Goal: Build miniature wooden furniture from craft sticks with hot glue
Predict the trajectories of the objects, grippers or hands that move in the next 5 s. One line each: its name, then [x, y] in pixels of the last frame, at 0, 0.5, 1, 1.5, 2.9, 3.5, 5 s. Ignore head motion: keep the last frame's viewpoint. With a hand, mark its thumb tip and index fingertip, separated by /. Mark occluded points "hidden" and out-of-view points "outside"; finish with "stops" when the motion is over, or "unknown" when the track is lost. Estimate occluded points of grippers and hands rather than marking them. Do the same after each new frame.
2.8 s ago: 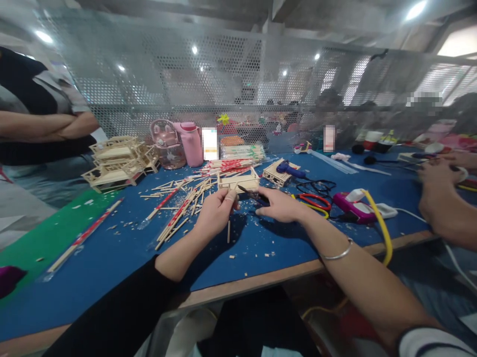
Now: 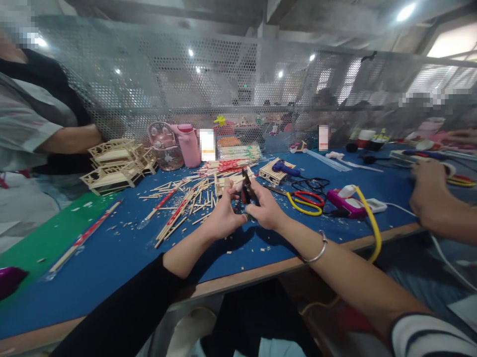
dark blue-handled cutting pliers: [247, 187] [250, 187] [248, 187] [244, 191] [244, 202] [244, 199] [265, 202]
short wooden stick: hidden [236, 197] [236, 195] [231, 187] [234, 197] [234, 195] [226, 191]
right hand: [249, 209]/[236, 194] [249, 210]/[238, 194] [248, 210]/[236, 193] [251, 205]/[239, 195] [249, 212]/[239, 204] [251, 209]/[245, 196] [267, 212]/[258, 195]

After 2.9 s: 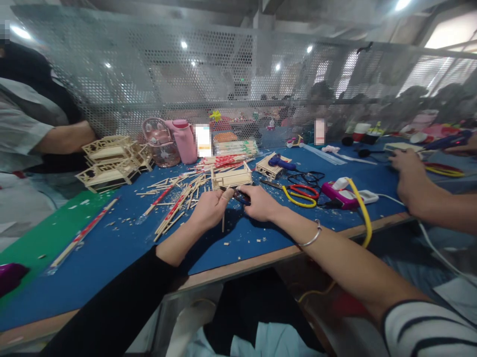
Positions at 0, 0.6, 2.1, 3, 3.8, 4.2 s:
dark blue-handled cutting pliers: [241, 196] [241, 193] [261, 196] hidden hidden [262, 209]
short wooden stick: [230, 191] [230, 189] [222, 186] [229, 202] [222, 187] [207, 172]
left hand: [233, 190]/[222, 208] [232, 189]/[221, 206] [226, 190]/[217, 196] [230, 204]/[230, 207] unknown
right hand: [246, 205]/[236, 198] [247, 203]/[241, 190] [263, 205]/[254, 189] [241, 209]/[239, 206] [225, 193]/[214, 188] [241, 182]/[238, 181]

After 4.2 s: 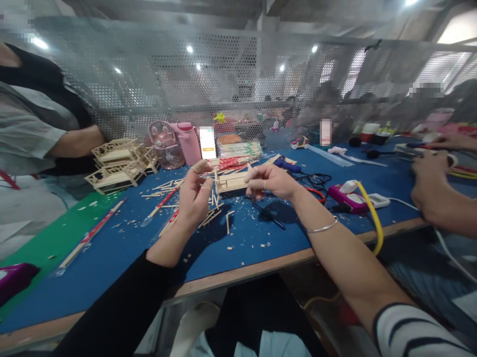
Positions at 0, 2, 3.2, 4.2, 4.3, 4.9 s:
short wooden stick: [210, 175] [219, 184] [215, 184] [210, 178] [208, 178] [222, 192]
left hand: [214, 181]/[210, 161] [208, 173]/[212, 178] unknown
right hand: [244, 185]/[242, 184] [229, 186]/[228, 187] [230, 184]/[230, 184] [242, 184]/[243, 185] [246, 183]/[247, 185] [263, 207]/[265, 205]

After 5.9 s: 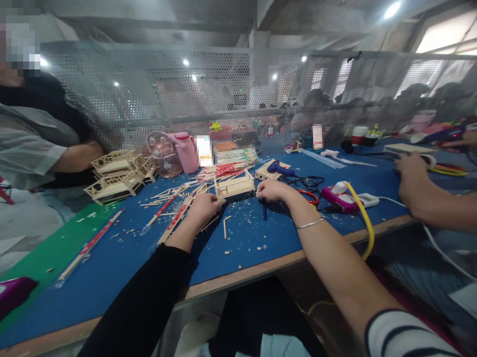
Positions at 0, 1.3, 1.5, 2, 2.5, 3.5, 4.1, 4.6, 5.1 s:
scissors with red and yellow handles: [309, 197] [309, 197] [309, 197] [309, 197] [291, 199] [289, 192] [247, 200] stops
short wooden stick: [221, 200] [226, 188] [226, 179] [231, 188] [229, 190] [230, 186] [232, 186] stops
left hand: [225, 201]/[218, 208] [219, 193]/[224, 174] [222, 179]/[224, 177] [235, 186]/[232, 191] [238, 188]/[234, 197] [236, 186]/[233, 191] [235, 184]/[233, 192] [237, 184]/[234, 191] [239, 186]/[236, 193]
right hand: [260, 198]/[259, 199] [229, 190]/[229, 192] [230, 182]/[226, 181] [232, 189]/[226, 186] [306, 202]/[296, 194] [294, 205]/[280, 186] [240, 203]/[239, 201] [240, 204]/[235, 198] [244, 200]/[246, 203]

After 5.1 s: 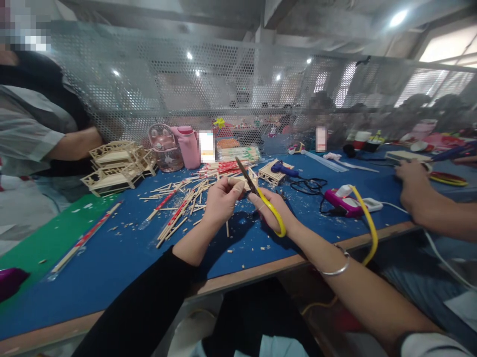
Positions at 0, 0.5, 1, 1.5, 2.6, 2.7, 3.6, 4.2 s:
scissors with red and yellow handles: [258, 195] [261, 182] [263, 185] [258, 184] [247, 193] [247, 194] [247, 194] [263, 185]
left hand: [246, 183]/[242, 190] [251, 192]/[252, 190] [242, 185]/[242, 188] [229, 179]/[228, 188] [234, 178]/[234, 184] [234, 178]/[233, 184] [234, 180]/[234, 186] [242, 187]/[242, 188]
right hand: [251, 198]/[251, 201] [247, 185]/[250, 176] [251, 190]/[251, 176] [239, 206]/[236, 194] [240, 199]/[237, 207] [240, 199]/[236, 205] [241, 200]/[235, 204] [247, 185]/[251, 193]

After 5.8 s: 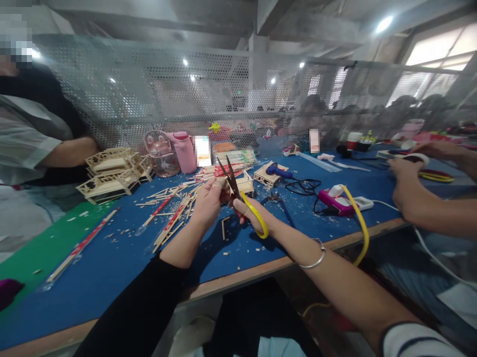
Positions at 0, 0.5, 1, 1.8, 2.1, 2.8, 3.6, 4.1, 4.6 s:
scissors with red and yellow handles: [240, 197] [240, 197] [239, 197] [240, 197] [241, 197] [263, 185] [264, 184] [267, 185] [247, 191]
short wooden stick: [225, 182] [226, 182] [226, 182] [226, 182] [225, 182] [241, 191] [240, 188] [209, 171] [225, 179]
left hand: [225, 177]/[224, 188] [226, 179]/[227, 193] [227, 181]/[227, 193] [228, 181]/[227, 195] [227, 181]/[227, 195] [244, 198]/[241, 202] [244, 194]/[245, 196] [214, 174]/[208, 169] [230, 180]/[229, 185]
right hand: [233, 202]/[231, 207] [234, 203]/[229, 208] [233, 203]/[229, 208] [235, 203]/[230, 209] [235, 202]/[235, 213] [242, 189]/[251, 190] [242, 189]/[248, 189] [247, 185]/[252, 189] [236, 195]/[237, 196]

